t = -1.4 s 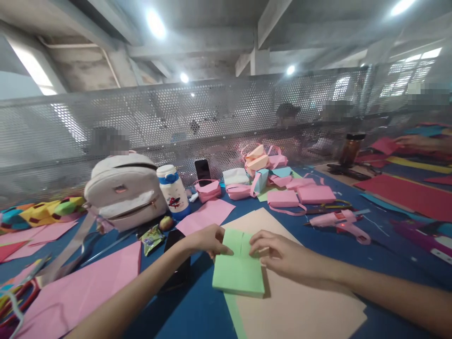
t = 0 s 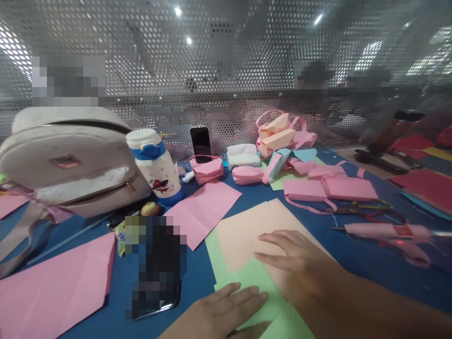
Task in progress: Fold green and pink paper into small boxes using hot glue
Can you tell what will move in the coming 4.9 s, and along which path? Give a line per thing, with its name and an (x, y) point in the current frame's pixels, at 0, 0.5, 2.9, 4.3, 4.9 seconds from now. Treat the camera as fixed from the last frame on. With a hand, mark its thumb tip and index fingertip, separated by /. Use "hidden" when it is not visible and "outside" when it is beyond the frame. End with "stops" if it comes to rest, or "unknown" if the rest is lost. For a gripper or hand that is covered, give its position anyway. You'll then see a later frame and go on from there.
folded green paper: (267, 309) (261, 307) (258, 308) (277, 335) (274, 331)
right hand: (285, 275)/(253, 256) (285, 298)/(265, 303) (280, 304)/(252, 315) (291, 227)/(278, 227) (287, 241)/(292, 247)

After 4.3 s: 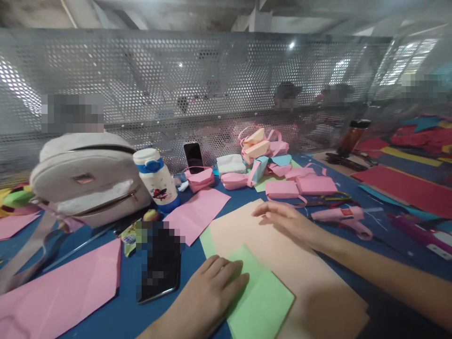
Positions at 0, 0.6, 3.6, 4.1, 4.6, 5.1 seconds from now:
folded green paper: (254, 296) (253, 295) (252, 297) (252, 297) (255, 294) (252, 277)
right hand: (263, 216)/(255, 217) (265, 230)/(268, 234) (280, 251)/(275, 263) (254, 245)/(246, 242) (245, 267)/(243, 247) (239, 250)/(241, 247)

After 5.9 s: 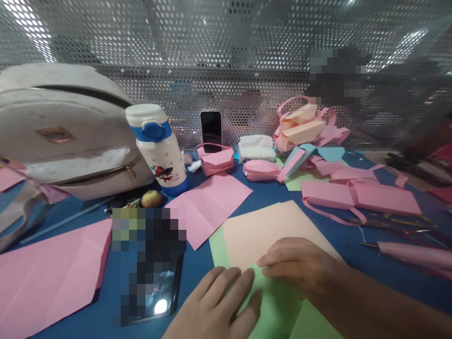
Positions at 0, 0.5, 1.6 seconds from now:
folded green paper: (280, 312) (282, 315) (291, 329)
left hand: (249, 306)/(258, 294) (253, 311)/(259, 299) (253, 323)/(265, 302)
right hand: (273, 280)/(261, 280) (277, 276)/(264, 281) (284, 276)/(285, 280)

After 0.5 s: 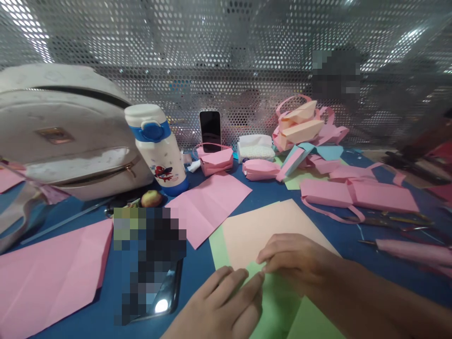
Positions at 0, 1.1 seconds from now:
folded green paper: (281, 312) (291, 325)
left hand: (253, 309)/(258, 296) (253, 320)/(264, 299)
right hand: (276, 274)/(263, 279) (283, 273)/(284, 277)

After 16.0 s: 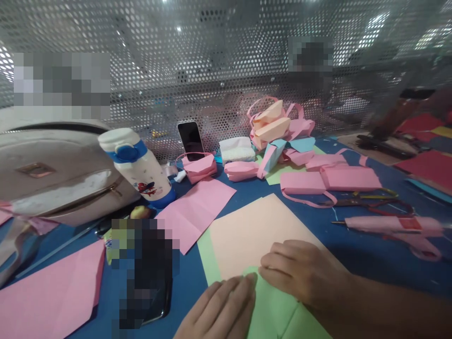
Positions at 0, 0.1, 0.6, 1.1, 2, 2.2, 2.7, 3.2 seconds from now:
folded green paper: (275, 313) (275, 311) (275, 310) (273, 312) (275, 326) (273, 322) (267, 319) (268, 312)
left hand: outside/(255, 292) outside/(255, 291) (265, 326)/(265, 280) (267, 336)/(264, 281) (233, 305)/(228, 290) (238, 288)/(232, 284) (249, 275)/(230, 298) (243, 279)/(240, 256)
right hand: (269, 271)/(263, 276) (269, 273)/(263, 277) (268, 275)/(265, 279) (275, 281)/(259, 272) (261, 282)/(268, 275) (262, 273)/(269, 272) (259, 267)/(267, 269) (261, 270)/(257, 251)

